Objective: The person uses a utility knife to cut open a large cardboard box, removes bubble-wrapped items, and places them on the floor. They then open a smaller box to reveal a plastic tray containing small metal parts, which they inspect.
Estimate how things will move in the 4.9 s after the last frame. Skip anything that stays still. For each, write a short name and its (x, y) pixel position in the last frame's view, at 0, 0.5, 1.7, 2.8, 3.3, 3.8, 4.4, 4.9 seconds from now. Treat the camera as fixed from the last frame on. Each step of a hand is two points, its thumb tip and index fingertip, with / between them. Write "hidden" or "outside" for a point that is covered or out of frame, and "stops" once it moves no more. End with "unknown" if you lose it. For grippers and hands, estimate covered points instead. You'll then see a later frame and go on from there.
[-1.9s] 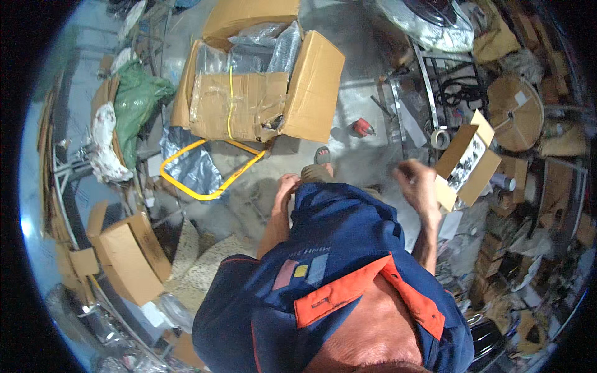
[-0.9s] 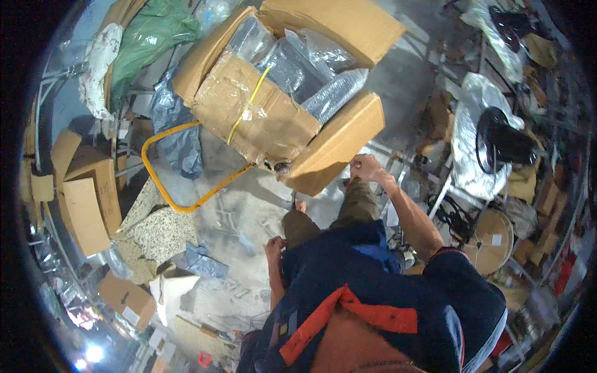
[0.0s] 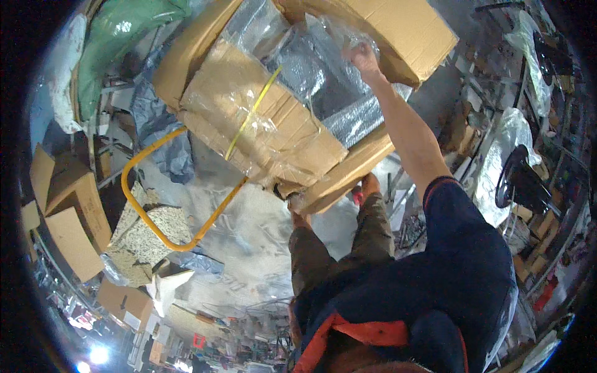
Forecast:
dark bubble-wrapped item: (306, 75) (306, 75) (308, 64) (244, 119) (231, 257) (239, 317) (225, 343) (231, 344)
clear plastic wrapping sheet: (340, 45) (342, 43) (347, 64) (347, 64) (347, 64) (347, 64) (347, 64) hidden
left hand: (291, 292)/(294, 291) (284, 258)/(283, 255) (320, 87)/(320, 83) (210, 141)/(207, 139) (171, 261)/(167, 255) (207, 325)/(207, 323) (226, 348)/(226, 349) (240, 351)/(233, 345)
right hand: (347, 52)/(350, 43) (362, 45)/(366, 47) (424, 135)/(426, 120) (319, 168)/(325, 154) (332, 321)/(328, 296) (335, 347)/(327, 337) (271, 364)/(264, 359) (251, 358)/(247, 352)

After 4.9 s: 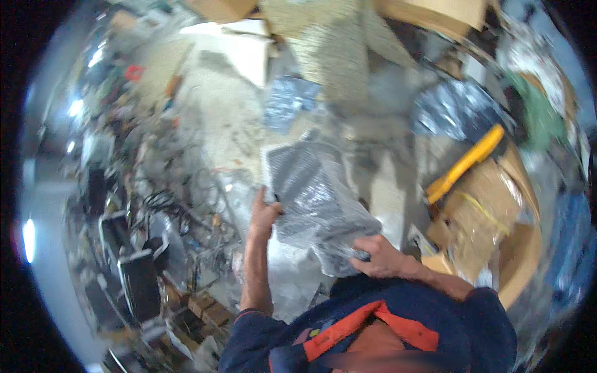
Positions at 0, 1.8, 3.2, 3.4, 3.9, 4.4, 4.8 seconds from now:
dark bubble-wrapped item: (315, 200) (359, 127) (376, 94) (386, 98) (392, 102) stops
left hand: (280, 207)/(268, 185) (319, 116)/(317, 115) (369, 92)/(362, 89) (383, 96)/(376, 92) (404, 98)/(394, 94) (394, 126)/(393, 124) (383, 127)/(382, 125)
right hand: (353, 262)/(355, 251) (379, 177)/(383, 173) (399, 194)/(404, 182) (398, 195)/(402, 185) (392, 196)/(397, 189) (388, 187)/(395, 178) (403, 178)/(407, 179)

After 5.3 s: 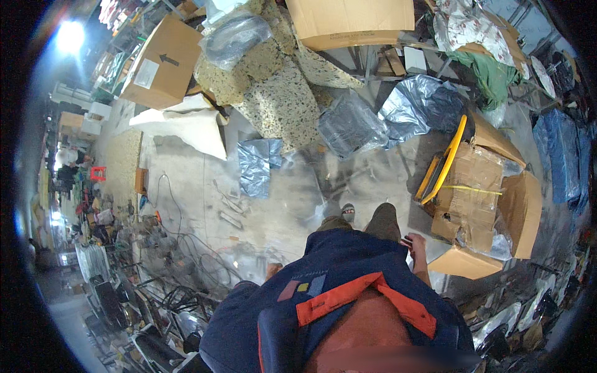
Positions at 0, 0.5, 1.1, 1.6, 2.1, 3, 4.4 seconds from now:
large cardboard box: (480, 198) (480, 198) (480, 198) (480, 198) (480, 198) (490, 205) (469, 207)
clear plastic wrapping sheet: hidden hidden hidden hidden (490, 222) (490, 222) (459, 220)
left hand: (286, 260)/(285, 257) (301, 194)/(303, 191) (431, 138)/(441, 122) unknown
right hand: (410, 234)/(408, 233) (406, 254)/(403, 254) (523, 332)/(541, 321) unknown

